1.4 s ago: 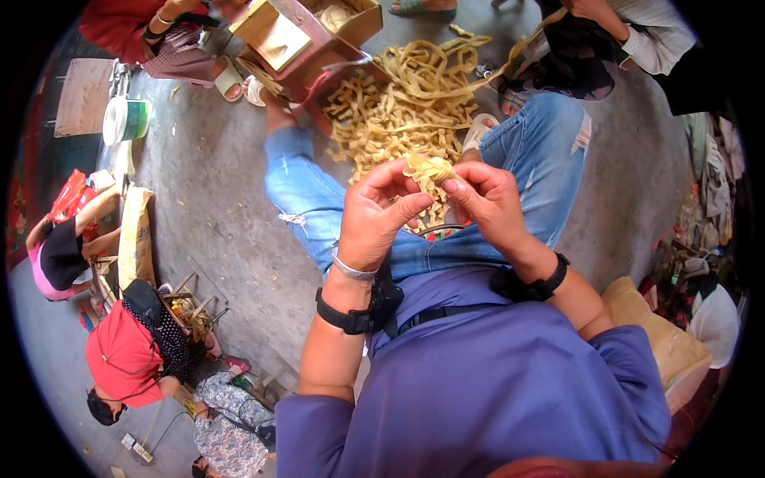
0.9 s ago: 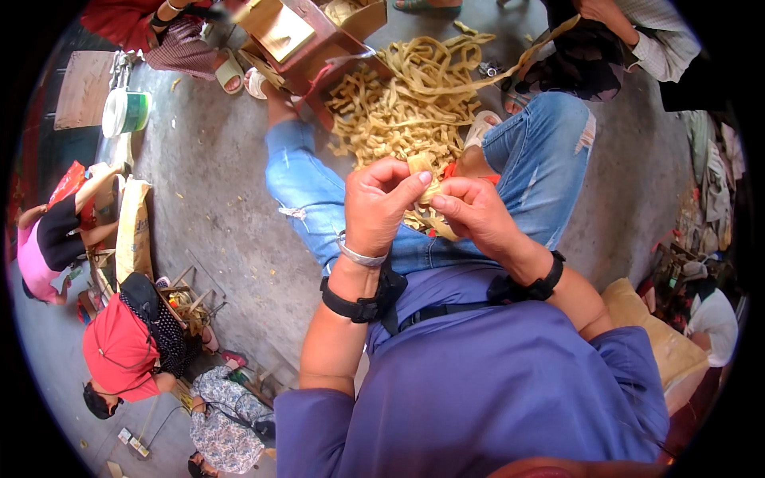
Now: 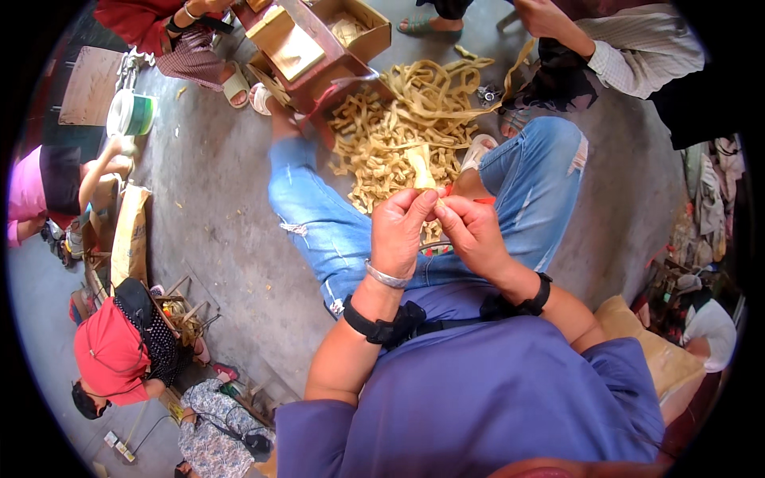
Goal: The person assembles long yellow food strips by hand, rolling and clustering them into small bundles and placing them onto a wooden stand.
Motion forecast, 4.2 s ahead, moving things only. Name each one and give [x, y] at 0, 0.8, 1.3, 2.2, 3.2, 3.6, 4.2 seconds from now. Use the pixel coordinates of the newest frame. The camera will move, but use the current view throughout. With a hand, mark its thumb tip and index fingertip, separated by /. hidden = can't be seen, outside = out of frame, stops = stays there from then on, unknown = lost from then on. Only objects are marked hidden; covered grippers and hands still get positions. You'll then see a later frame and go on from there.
yellow food strip: [422, 174] [436, 223] [404, 172] [390, 174] [363, 137] [365, 131] [374, 162]
left hand: [432, 191]/[440, 190] [444, 209]/[448, 223] [389, 172]/[409, 162] [382, 160]/[391, 161] [343, 147]/[341, 158] [339, 130]/[357, 116] [388, 183]/[375, 161]
right hand: [437, 211]/[431, 216] [437, 188]/[433, 189] [417, 208]/[412, 187] [419, 182]/[421, 196] [390, 129]/[395, 127] [393, 123]/[398, 125] [399, 160]/[400, 153]

